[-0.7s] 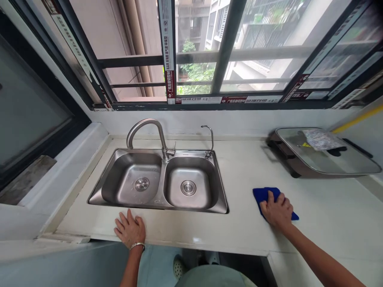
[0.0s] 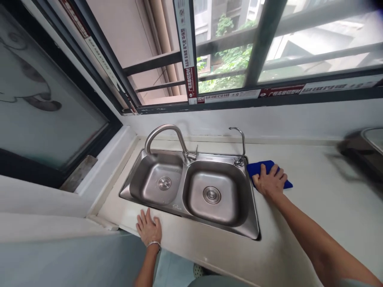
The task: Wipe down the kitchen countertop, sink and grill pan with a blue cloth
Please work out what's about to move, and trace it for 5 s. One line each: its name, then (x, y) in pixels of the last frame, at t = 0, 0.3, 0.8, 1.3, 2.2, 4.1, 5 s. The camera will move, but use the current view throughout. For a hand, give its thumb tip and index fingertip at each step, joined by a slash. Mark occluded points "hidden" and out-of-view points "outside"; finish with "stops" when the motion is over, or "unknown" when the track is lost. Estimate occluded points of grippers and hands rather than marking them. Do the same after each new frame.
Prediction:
blue cloth: (267, 173) (266, 174) (232, 192) (219, 179) (235, 214) (192, 177) (209, 183)
right hand: (257, 177)/(264, 166) (256, 177)/(262, 166) (235, 193)/(232, 185) (215, 183)/(216, 174) (226, 216)/(225, 211) (190, 178)/(191, 172) (212, 189)/(207, 182)

